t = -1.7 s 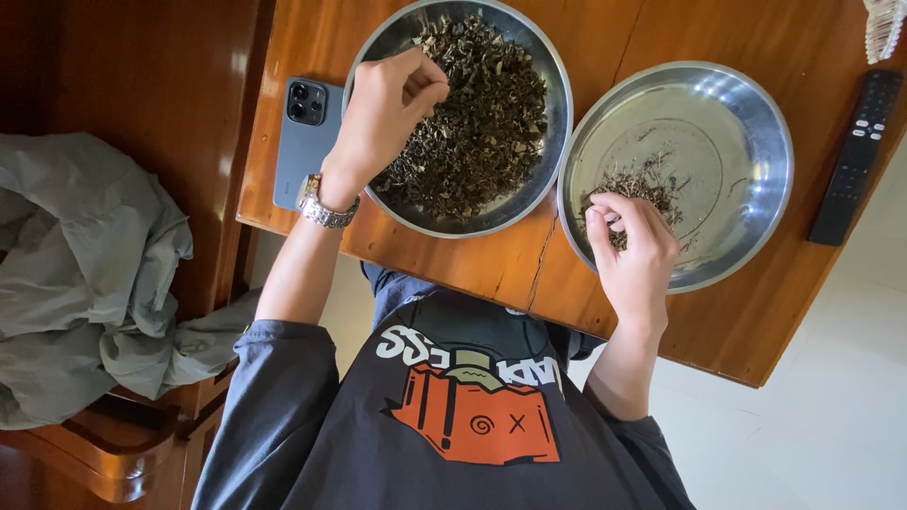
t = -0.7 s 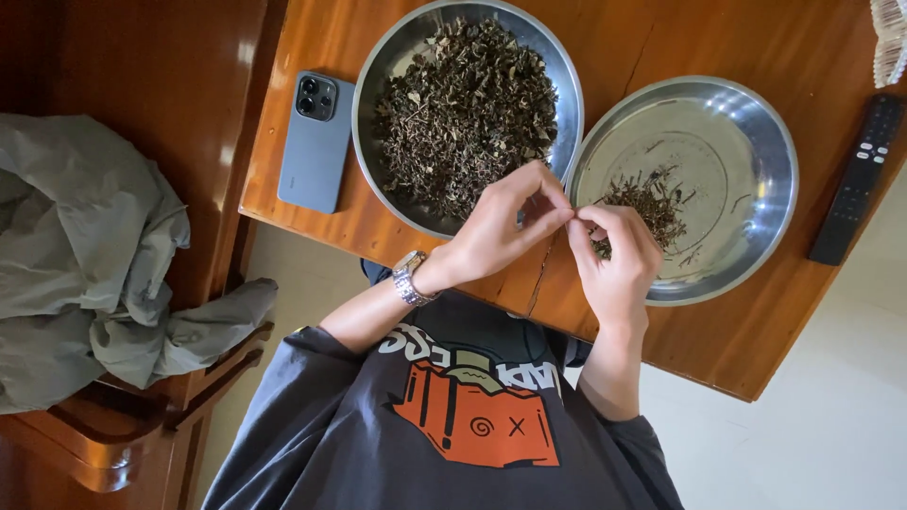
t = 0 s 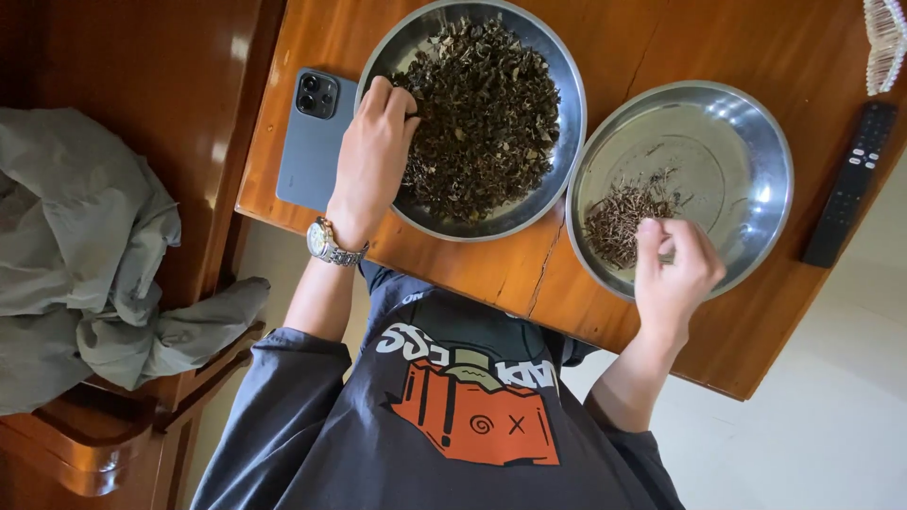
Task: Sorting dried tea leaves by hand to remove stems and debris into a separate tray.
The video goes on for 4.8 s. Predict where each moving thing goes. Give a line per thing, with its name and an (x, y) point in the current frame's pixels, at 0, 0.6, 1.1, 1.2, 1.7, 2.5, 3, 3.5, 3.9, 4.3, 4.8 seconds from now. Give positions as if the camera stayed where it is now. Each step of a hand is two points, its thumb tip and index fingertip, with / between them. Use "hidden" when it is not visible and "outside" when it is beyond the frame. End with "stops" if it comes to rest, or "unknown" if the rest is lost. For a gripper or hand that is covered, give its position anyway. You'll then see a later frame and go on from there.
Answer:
left hand: (413, 115)/(408, 114) (403, 106)/(408, 121) (415, 121)/(413, 112) (413, 121)/(414, 111) (406, 111)/(414, 117) (525, 206)/(536, 209) (550, 215)/(572, 219) (421, 178)/(438, 179) (390, 178)/(405, 174) (411, 177)/(407, 166) (423, 168)/(417, 175)
right hand: (653, 216)/(649, 236) (629, 215)/(627, 221) (623, 216)/(620, 222) (624, 216)/(621, 222) (617, 216)/(616, 221) (550, 204)/(554, 198) (577, 217)/(582, 220) (657, 219)/(658, 219) (598, 201)/(600, 198) (518, 187)/(520, 177) (524, 181)/(526, 178)

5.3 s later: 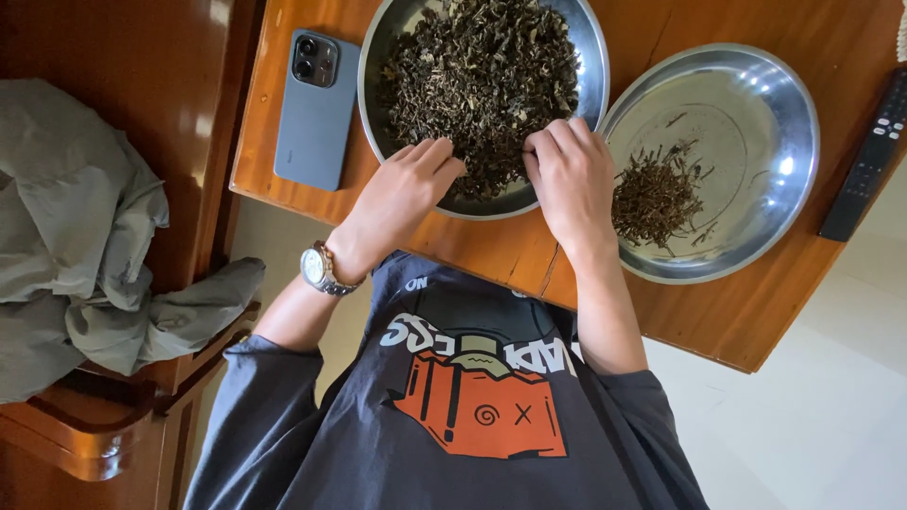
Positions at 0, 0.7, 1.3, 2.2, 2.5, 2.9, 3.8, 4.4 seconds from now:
left hand: (444, 168)/(446, 177) (453, 165)/(449, 180) (470, 153)/(466, 156) (495, 157)/(490, 160) (499, 160)/(496, 162) (575, 186)/(570, 183) (654, 232)/(645, 228) (326, 164)/(278, 130)
right hand: (529, 155)/(533, 151) (527, 149)/(528, 151) (521, 150)/(520, 141) (502, 153)/(504, 153) (515, 154)/(513, 153) (589, 182)/(585, 178) (693, 217)/(699, 214) (700, 211)/(697, 211)

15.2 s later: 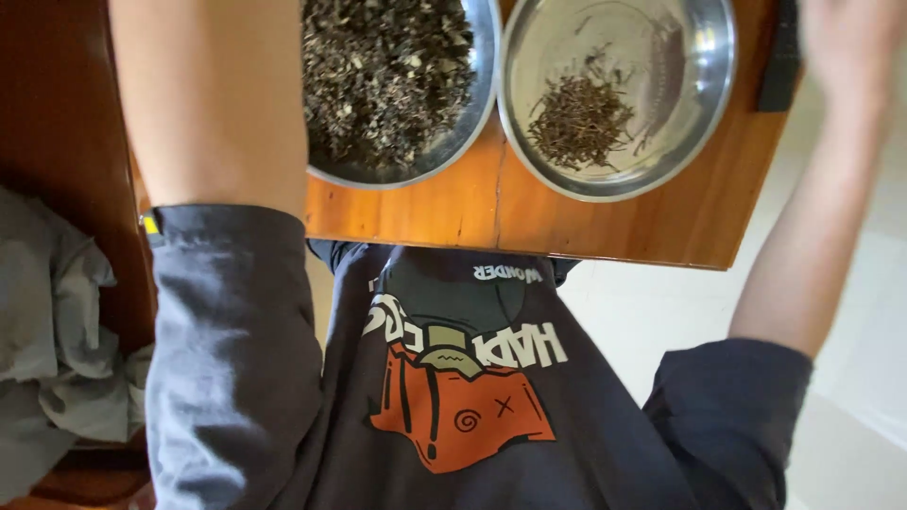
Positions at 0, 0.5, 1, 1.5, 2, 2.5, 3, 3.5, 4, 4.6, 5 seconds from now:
blue-gray smartphone: hidden hidden outside (46, 206) outside (31, 267) stops

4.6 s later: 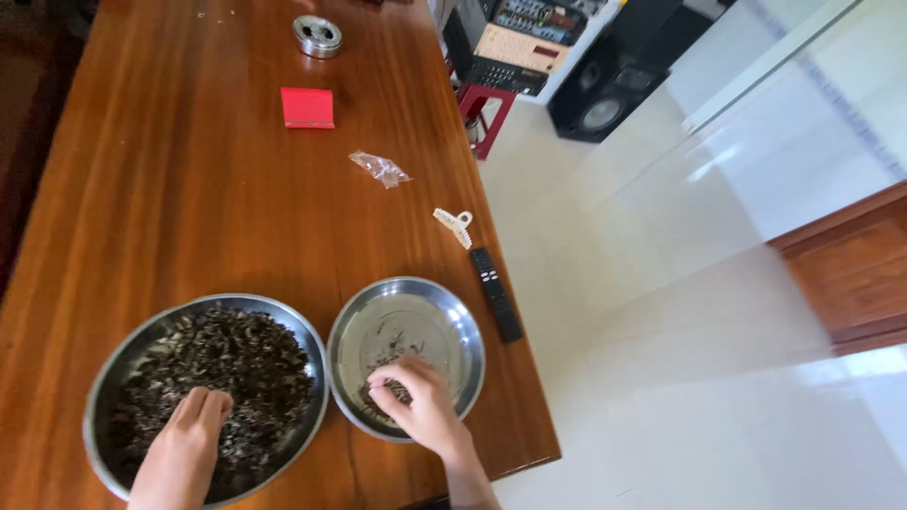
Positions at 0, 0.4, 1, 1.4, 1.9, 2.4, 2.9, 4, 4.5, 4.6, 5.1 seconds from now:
left hand: (224, 426)/(228, 419) (292, 430)/(290, 398) (293, 415)/(291, 414) (299, 422)/(302, 419) (316, 410)/(319, 414) (320, 407)/(311, 419) (224, 375)/(234, 382) (242, 369)/(239, 368) (244, 366)/(244, 373) (250, 367)/(249, 372) (257, 379)/(259, 369)
right hand: (370, 387)/(372, 384) (322, 420)/(329, 414) (288, 411)/(290, 401) (296, 414)/(296, 408) (324, 412)/(322, 410) (333, 411)/(333, 408) (434, 353)/(435, 358) (404, 362)/(404, 360) (398, 362)/(396, 358) (397, 360)/(394, 356) (385, 367)/(382, 364)

